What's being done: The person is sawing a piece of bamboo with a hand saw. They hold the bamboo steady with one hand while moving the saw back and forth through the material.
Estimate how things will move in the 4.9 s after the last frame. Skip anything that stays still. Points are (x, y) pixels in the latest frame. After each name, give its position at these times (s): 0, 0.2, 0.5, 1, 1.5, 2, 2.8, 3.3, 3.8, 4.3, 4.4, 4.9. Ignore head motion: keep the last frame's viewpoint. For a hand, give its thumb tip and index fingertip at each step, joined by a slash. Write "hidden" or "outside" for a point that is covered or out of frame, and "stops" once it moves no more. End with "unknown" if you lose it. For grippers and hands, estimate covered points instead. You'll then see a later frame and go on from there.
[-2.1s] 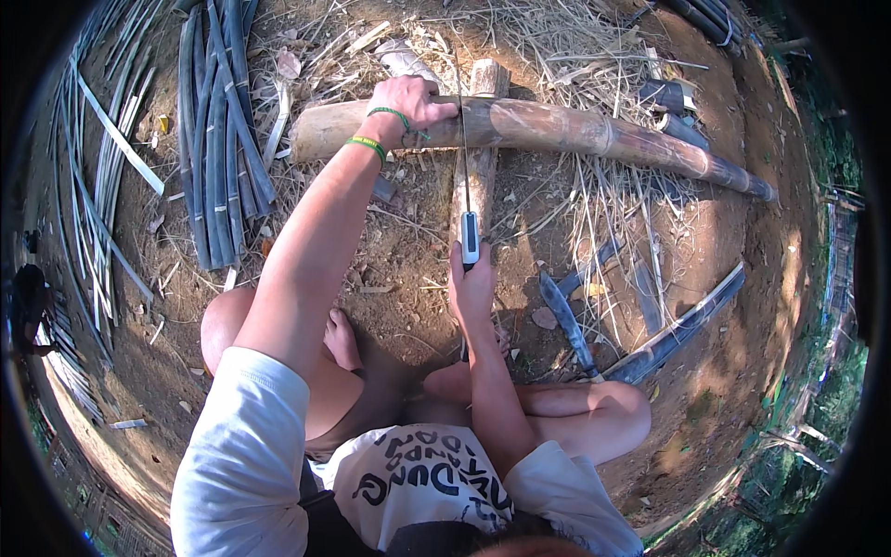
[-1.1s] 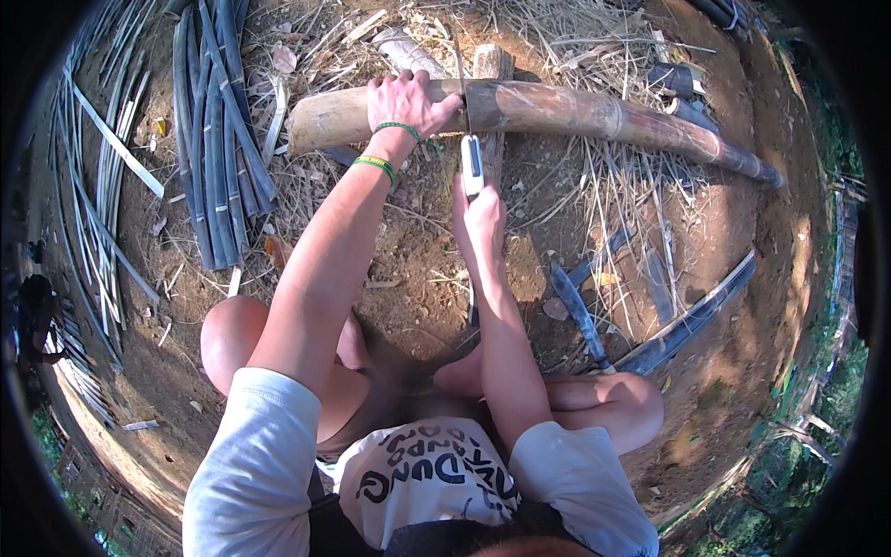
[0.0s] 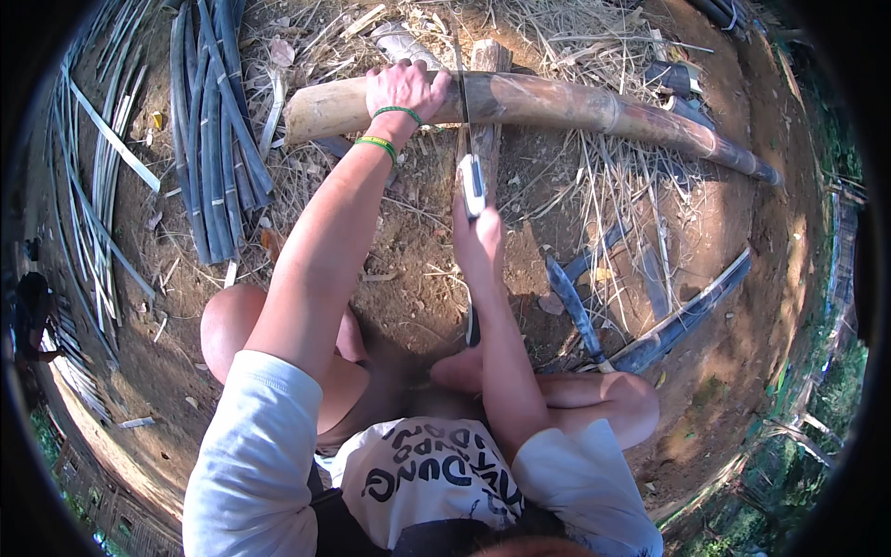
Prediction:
hand saw with white and black handle: (471, 175) (475, 182) (474, 227) (480, 202) (478, 149) (470, 134) (482, 186) (481, 131) (477, 144) (470, 205) (474, 197) (481, 166)
thick brown bamboo pole: (535, 102) (537, 101) (531, 95) (530, 95) (552, 95) (546, 95) (544, 94) (553, 105) (552, 111) (545, 114) (549, 115) (554, 123)
left hand: (449, 72)/(421, 79) (448, 67)/(427, 72) (436, 61)/(417, 73) (444, 58)/(422, 74) (445, 58)/(422, 72) (444, 57)/(420, 70) (438, 58)/(420, 72) (446, 75)/(429, 79) (451, 85)/(433, 81) (446, 96)/(428, 85) (449, 99)/(430, 86) (455, 112)/(432, 89)
right hand: (464, 200)/(472, 210) (468, 196)/(477, 203) (462, 228)/(469, 235) (463, 208)/(471, 218) (460, 170)/(469, 182) (456, 165)/(464, 179) (468, 194)/(472, 208) (469, 167)/(472, 188) (469, 173)/(473, 190) (464, 208)/(467, 223) (465, 204)/(468, 219) (465, 191)/(471, 210)

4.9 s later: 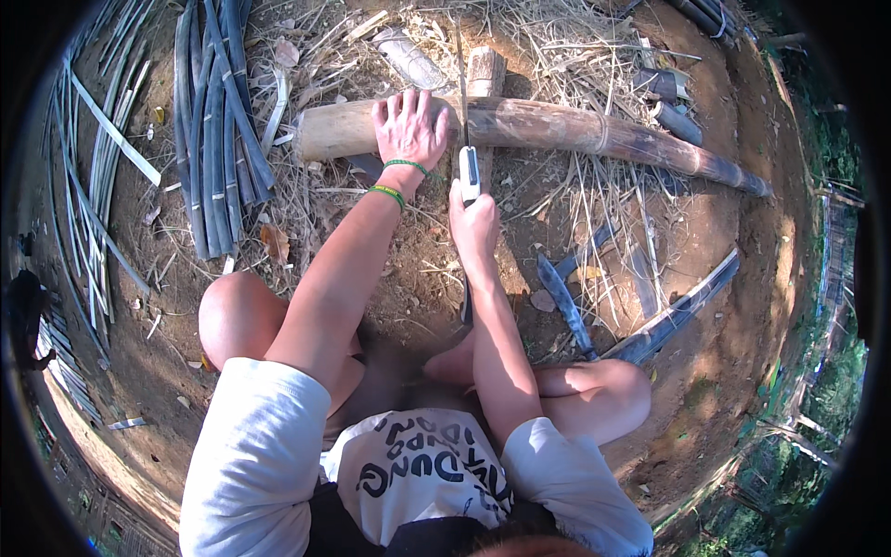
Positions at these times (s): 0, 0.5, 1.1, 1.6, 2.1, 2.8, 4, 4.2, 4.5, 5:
hand saw with white and black handle: (469, 167) (481, 211) (480, 224) (473, 208) (475, 198) (477, 198) (471, 224) (472, 186) stops
thick brown bamboo pole: (537, 125) (548, 144) (546, 140) (539, 139) (534, 139) (532, 140) (529, 137) (540, 134) (534, 133) (528, 136)
left hand: (445, 116)/(424, 94) (450, 143)/(425, 114) (449, 132)/(423, 107) (449, 131)/(422, 109) (452, 134)/(424, 109) (452, 135)/(425, 109) (452, 127)/(424, 108) (453, 125)/(426, 103) (453, 126)/(421, 106) (449, 132)/(423, 108)
right hand: (455, 191)/(460, 209) (462, 228)/(475, 221) (470, 240)/(483, 232) (465, 223)/(475, 224) (467, 211)/(477, 215) (468, 207)/(479, 221) (462, 231)/(470, 237) (462, 198)/(466, 218) (458, 193)/(467, 202) (461, 199)/(470, 207)

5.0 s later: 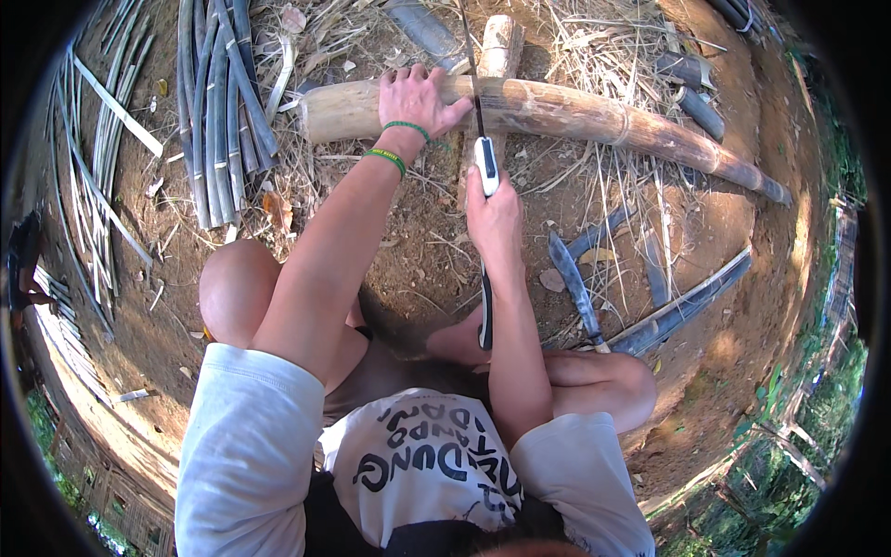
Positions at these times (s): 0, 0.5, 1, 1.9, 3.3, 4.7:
hand saw with white and black handle: (486, 157) (488, 142) (488, 172) (481, 127) (486, 170) (487, 199)
thick brown bamboo pole: (548, 110) (555, 110) (552, 104) (545, 99) (546, 97) (534, 86)
left hand: (465, 101)/(439, 74) (468, 98)/(437, 77) (466, 84)/(438, 71) (469, 77)/(435, 70) (444, 119)/(442, 62) (443, 113)/(438, 61)
right hand: (475, 170)/(485, 179) (475, 154)/(484, 164) (478, 182)/(484, 191) (470, 141)/(476, 155) (471, 175)/(477, 182) (474, 190)/(481, 197)

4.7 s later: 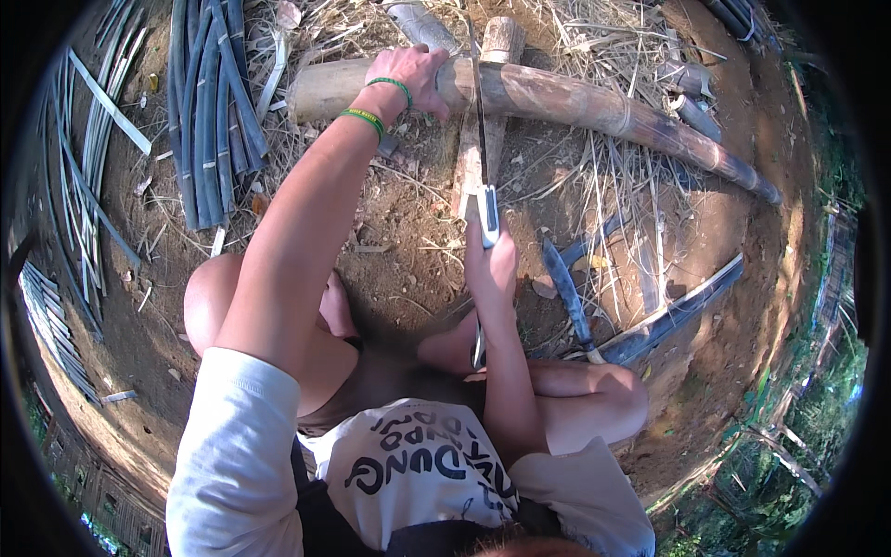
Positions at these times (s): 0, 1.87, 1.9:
hand saw with white and black handle: (487, 207) (488, 130) (492, 106)
thick brown bamboo pole: (540, 93) (556, 81) (560, 83)
left hand: (446, 117)/(443, 62) (453, 87)/(454, 45) (453, 86)/(453, 46)
right hand: (475, 198)/(481, 205) (475, 152)/(478, 170) (473, 135)/(475, 155)

